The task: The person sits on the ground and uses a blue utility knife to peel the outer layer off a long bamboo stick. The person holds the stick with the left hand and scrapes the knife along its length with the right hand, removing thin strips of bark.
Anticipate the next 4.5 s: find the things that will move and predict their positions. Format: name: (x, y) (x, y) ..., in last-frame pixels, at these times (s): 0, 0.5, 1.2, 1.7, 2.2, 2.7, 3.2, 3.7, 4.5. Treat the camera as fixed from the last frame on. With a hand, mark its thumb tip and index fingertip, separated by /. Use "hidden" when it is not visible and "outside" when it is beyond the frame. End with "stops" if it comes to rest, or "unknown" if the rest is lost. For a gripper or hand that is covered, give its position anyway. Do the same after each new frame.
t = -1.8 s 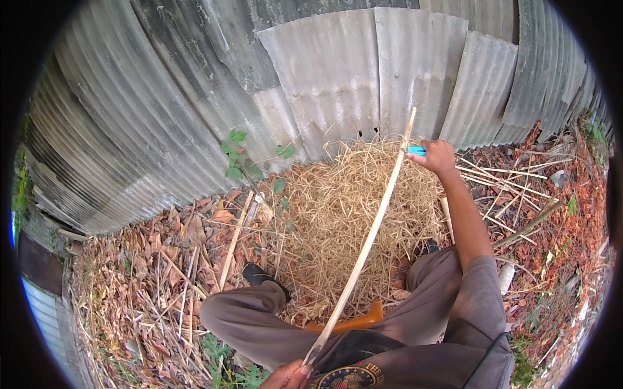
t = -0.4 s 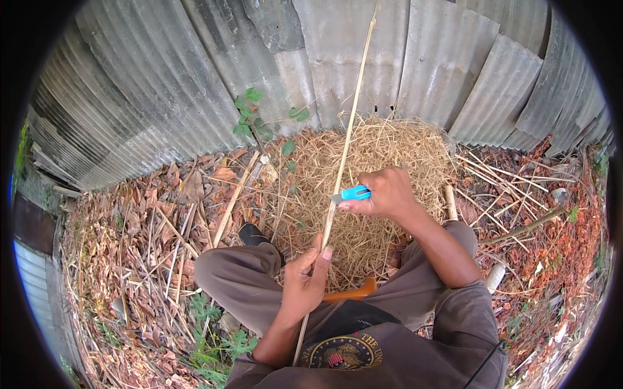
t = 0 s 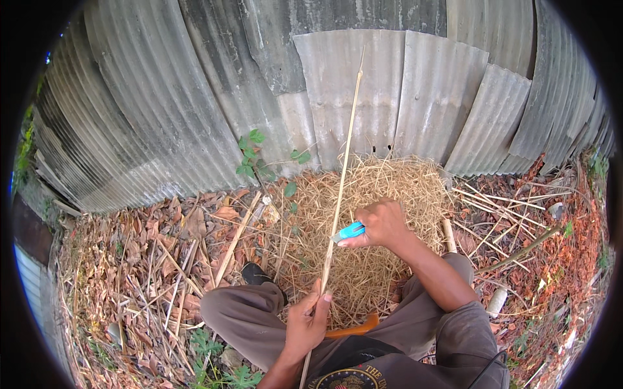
long bamboo strip: (334, 229) (360, 237) (362, 234) (361, 234) (391, 230) (334, 249) (341, 213) (343, 229) (382, 228)
blue utility knife: (350, 231) (395, 157) (397, 184) (393, 185) (492, 149) (412, 209) (356, 225) (362, 204) (424, 121)
left hand: (328, 295)/(325, 280) (339, 310)/(335, 298) (343, 309)/(337, 294) (336, 327)/(331, 310) (311, 364)/(313, 353) (323, 303)/(327, 282) (326, 299)/(336, 283) (324, 318)/(333, 303) (332, 344)/(339, 350)
right hand: (339, 249)/(371, 226) (381, 157)/(400, 176) (378, 193)/(401, 199) (381, 186)/(404, 185) (483, 140)/(495, 158) (398, 221)/(416, 222) (345, 246)/(373, 220) (349, 213)/(378, 209) (413, 125)/(432, 133)

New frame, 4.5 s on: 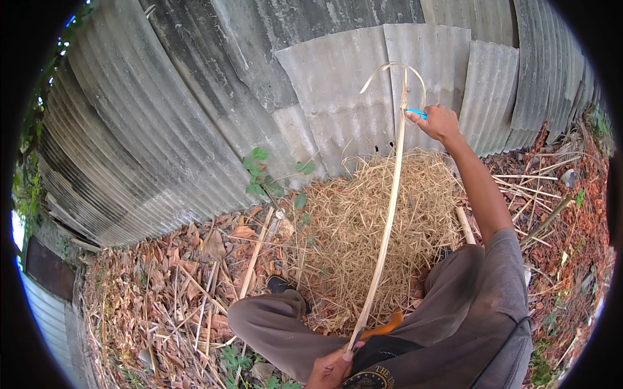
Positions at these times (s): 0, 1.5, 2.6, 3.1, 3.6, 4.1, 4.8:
long bamboo strip: (388, 229) (411, 246) (417, 251) (288, 249) (335, 235) (386, 237) (319, 246)
blue utility knife: (418, 114) (450, 123) (468, 118) (452, 173) (355, 252) (418, 137) hidden
left hand: (350, 348)/(359, 354) (362, 357)/(372, 349) (362, 360)/(374, 352) (289, 335)/(308, 327) (326, 307)/(344, 309) (355, 339)/(368, 343) (309, 373)/(324, 380)
right hand: (406, 120)/(428, 124) (435, 119)/(433, 120) (453, 113)/(451, 114) (445, 180)/(458, 179) (345, 270)/(373, 245) (399, 134)/(418, 149) (491, 174)/(498, 188)

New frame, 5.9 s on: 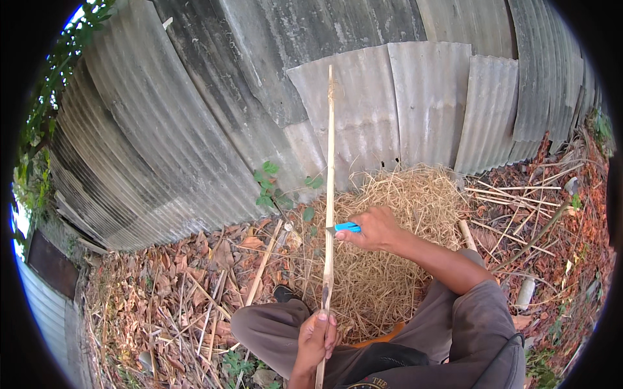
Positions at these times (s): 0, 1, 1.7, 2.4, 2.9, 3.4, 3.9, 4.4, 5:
long bamboo strip: (329, 224) (370, 247) (313, 228) (335, 218) (351, 223) (400, 233) (315, 255) (342, 251) (348, 250)
blue utility knife: (347, 228) (403, 132) (394, 201) (350, 233) (364, 233) (434, 113) (381, 220) (360, 233) (366, 228)
left hand: (320, 314)/(335, 322) (337, 359)/(346, 365) (308, 334)/(323, 341) (326, 305)/(338, 315) (333, 319)/(344, 330) (353, 347)/(360, 359) (308, 317)/(318, 329) (327, 309)/(337, 324) (335, 319)/(344, 334)
right hand: (336, 239)/(361, 234) (396, 139)/(417, 133) (380, 203)/(401, 212) (343, 256)/(366, 227) (354, 239)/(383, 230) (420, 105)/(434, 127) (366, 234)/(388, 226) (347, 248)/(374, 236) (353, 235)/(381, 229)

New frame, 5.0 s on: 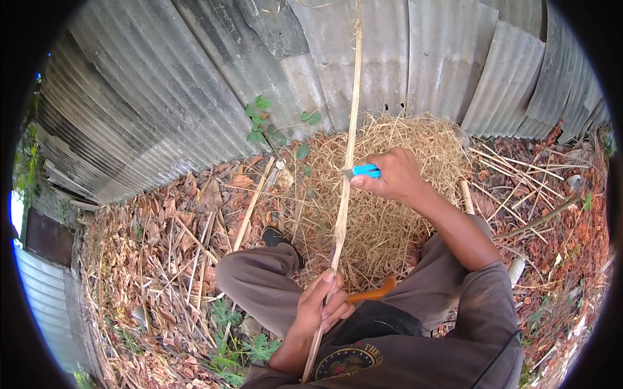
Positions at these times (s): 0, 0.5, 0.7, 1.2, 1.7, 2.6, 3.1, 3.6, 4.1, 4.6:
long bamboo strip: (345, 194) (340, 190) (337, 188) (332, 200) (337, 200) (397, 220) (346, 201) (333, 206) (344, 200) (374, 208)
blue utility knife: (366, 171) (359, 193) (357, 185) (351, 209) (357, 183) (443, 103) (360, 210) (352, 204) (368, 151) (411, 106)
left hand: (326, 274)/(335, 293) (328, 272)/(334, 289) (328, 268)/(331, 285) (326, 274)/(326, 292) (329, 274)/(330, 289) (356, 318)/(353, 328) (325, 284)/(335, 296) (322, 291)/(328, 305) (328, 294)/(333, 307) (347, 315)/(350, 325)
right hand: (352, 177)/(382, 175) (347, 215)/(375, 192) (345, 202)/(373, 181) (341, 226)/(371, 203) (347, 201)/(374, 180) (434, 97)/(451, 113) (350, 224)/(383, 212) (343, 225)/(370, 205) (355, 166)/(379, 152) (405, 102)/(424, 116)

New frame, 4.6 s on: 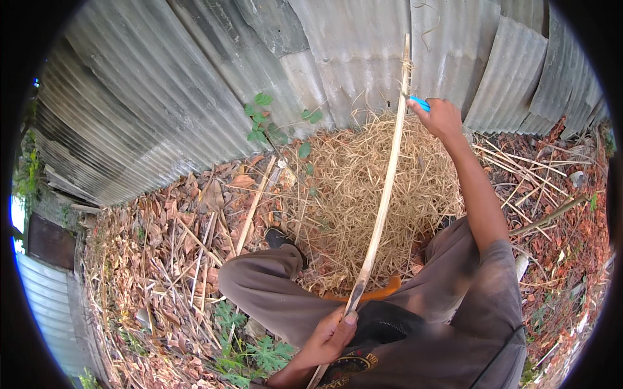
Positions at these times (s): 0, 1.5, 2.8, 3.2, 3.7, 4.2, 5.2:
long bamboo strip: (384, 209) (334, 193) (312, 194) (346, 193) (310, 188) (356, 220) (352, 216)
blue utility knife: (420, 103) (355, 171) (459, 125) (362, 200) (329, 191) (387, 128) (371, 195)
left hand: (355, 319)/(357, 329) (324, 296)/(329, 314) (308, 294)/(316, 309) (334, 284)/(338, 297) (304, 286)/(315, 277) (337, 301)/(333, 289) (338, 289)/(338, 283)
right hand: (413, 99)/(432, 113) (342, 189)/(372, 170) (447, 119)/(463, 135) (349, 220)/(377, 200) (317, 209)/(353, 196) (370, 136)/(402, 146) (358, 209)/(389, 200)

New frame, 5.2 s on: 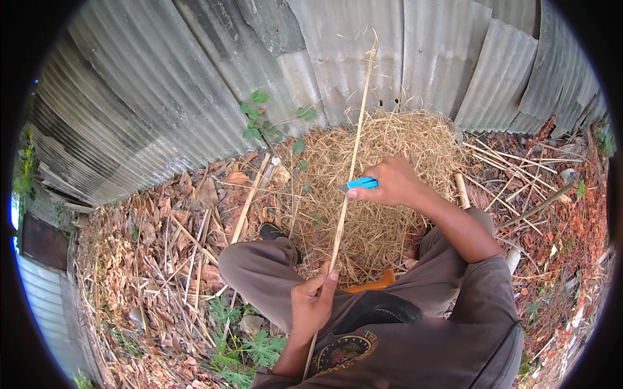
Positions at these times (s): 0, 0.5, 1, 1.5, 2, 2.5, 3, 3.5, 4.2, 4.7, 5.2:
long bamboo strip: (345, 204) (329, 193) (324, 169) (375, 171) (342, 152) (347, 168) (381, 182) (409, 217) (336, 175) (338, 178) (349, 186)
blue utility knife: (362, 184) (344, 190) (339, 174) (399, 101) (388, 147) (369, 128) (411, 88) (454, 130) (424, 92) (387, 89) (391, 87)
left hand: (334, 275)/(333, 270) (323, 271)/(325, 284) (320, 266)/(319, 258) (337, 308)/(329, 321) (328, 275)/(325, 261) (332, 285)/(326, 289) (342, 317)/(340, 311) (349, 323)/(347, 318) (310, 307)/(314, 298) (314, 305)/(329, 307) (324, 252)/(332, 259)
right hand: (350, 196)/(380, 190) (336, 208)/(366, 189) (333, 195)/(361, 170) (386, 102)/(409, 116) (373, 156)/(402, 160) (356, 138)/(384, 139) (399, 90)/(421, 105) (446, 134)/(465, 133) (411, 91)/(433, 107) (373, 86)/(393, 104) (376, 83)/(387, 103)

